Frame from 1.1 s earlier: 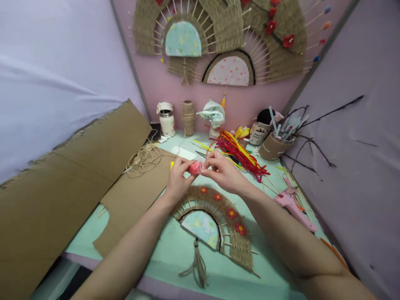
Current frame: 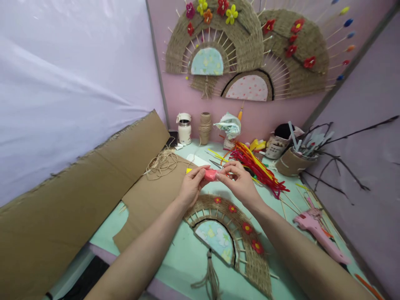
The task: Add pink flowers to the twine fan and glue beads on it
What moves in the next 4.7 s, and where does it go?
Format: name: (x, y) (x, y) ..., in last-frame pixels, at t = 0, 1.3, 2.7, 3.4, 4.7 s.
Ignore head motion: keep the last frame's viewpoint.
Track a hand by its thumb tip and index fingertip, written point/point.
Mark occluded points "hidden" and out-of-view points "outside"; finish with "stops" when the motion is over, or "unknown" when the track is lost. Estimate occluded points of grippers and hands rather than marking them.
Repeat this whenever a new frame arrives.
pink clay in clear plastic wrapper: (211, 175) (209, 176) (207, 173) (205, 188) (205, 188)
small pink clay piece: hidden hidden hidden (215, 172) (200, 166)
left hand: (205, 169)/(209, 167) (205, 169)/(206, 171) (209, 173)/(207, 172) (216, 180)/(211, 169) (200, 166)/(201, 166)
right hand: (216, 174)/(219, 176) (219, 175)/(213, 172) (223, 173)/(223, 176) (219, 172)/(215, 172) (229, 165)/(227, 164)

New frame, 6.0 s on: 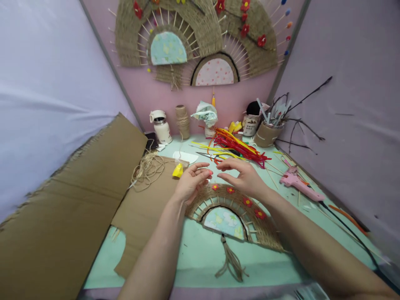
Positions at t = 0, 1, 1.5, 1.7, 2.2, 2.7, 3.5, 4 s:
left hand: (211, 171)/(208, 164) (208, 174)/(205, 167) (201, 171)/(200, 165) (204, 171)/(203, 170) (196, 174)/(201, 171) (209, 185)/(205, 174) (210, 177)/(208, 172) (210, 179)/(210, 176)
right hand: (218, 174)/(216, 170) (210, 174)/(208, 176) (212, 164)/(212, 166) (217, 172)/(218, 172) (214, 181)/(213, 183) (215, 177)/(214, 179) (213, 174)/(213, 176) (211, 178)/(213, 181)

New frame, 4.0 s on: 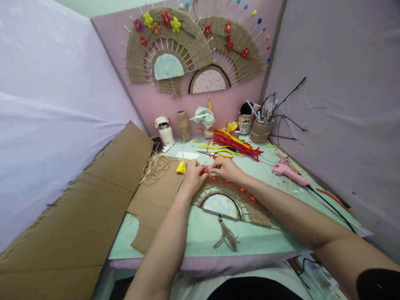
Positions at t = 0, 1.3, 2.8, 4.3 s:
left hand: (208, 172)/(209, 170) (190, 166)/(193, 161) (168, 171)/(190, 158) (163, 176)/(179, 160)
right hand: (209, 170)/(210, 172) (201, 162)/(197, 164) (194, 212)/(181, 178) (199, 220)/(182, 187)

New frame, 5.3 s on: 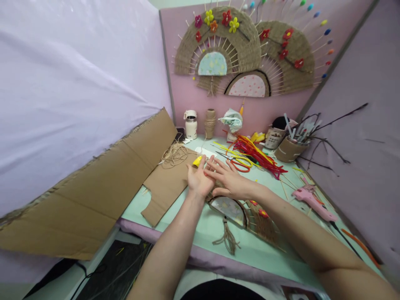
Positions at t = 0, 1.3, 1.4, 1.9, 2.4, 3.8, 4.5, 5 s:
left hand: (188, 162)/(206, 154) (190, 161)/(208, 155) (193, 161)/(211, 157) (195, 161)/(215, 158) (183, 159)/(198, 156) (181, 160)/(190, 158) stops
right hand: (210, 197)/(203, 172) (210, 193)/(203, 173) (211, 189)/(205, 171) (210, 175)/(208, 177) (216, 166)/(215, 168) (213, 178)/(213, 181) (216, 178)/(210, 181) (218, 179)/(210, 183)

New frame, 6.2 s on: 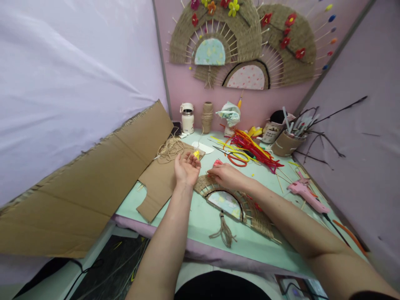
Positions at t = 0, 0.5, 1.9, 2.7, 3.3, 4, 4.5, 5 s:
pink clay in clear plastic wrapper: (217, 164) (217, 164) (215, 150) (212, 155) (213, 156) (214, 156) (208, 156) hidden
right hand: (217, 176)/(208, 175) (216, 176)/(209, 177) (240, 144)/(233, 143) (222, 156)/(218, 154) (221, 156)/(216, 155) (222, 156)/(223, 159) (229, 146)/(228, 148) (216, 159)/(214, 160)

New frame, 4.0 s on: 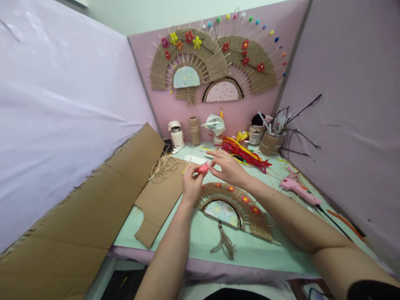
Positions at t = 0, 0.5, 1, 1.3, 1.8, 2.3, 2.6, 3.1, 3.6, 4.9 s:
left hand: (206, 170)/(205, 169) (202, 174)/(200, 167) (206, 169)/(206, 175) (206, 171)/(206, 170) (206, 170)/(209, 172) (202, 169)/(202, 168) (205, 171)/(202, 165) (208, 172)/(205, 170) (189, 163)/(201, 164) (199, 167)/(202, 170)
right hand: (211, 168)/(212, 171) (215, 157)/(215, 159) (205, 171)/(204, 172) (207, 170)/(200, 166) (206, 170)/(204, 173) (206, 172)/(203, 172) (206, 169)/(204, 170) (207, 170)/(204, 172) (204, 172)/(201, 174) (203, 174)/(200, 175)

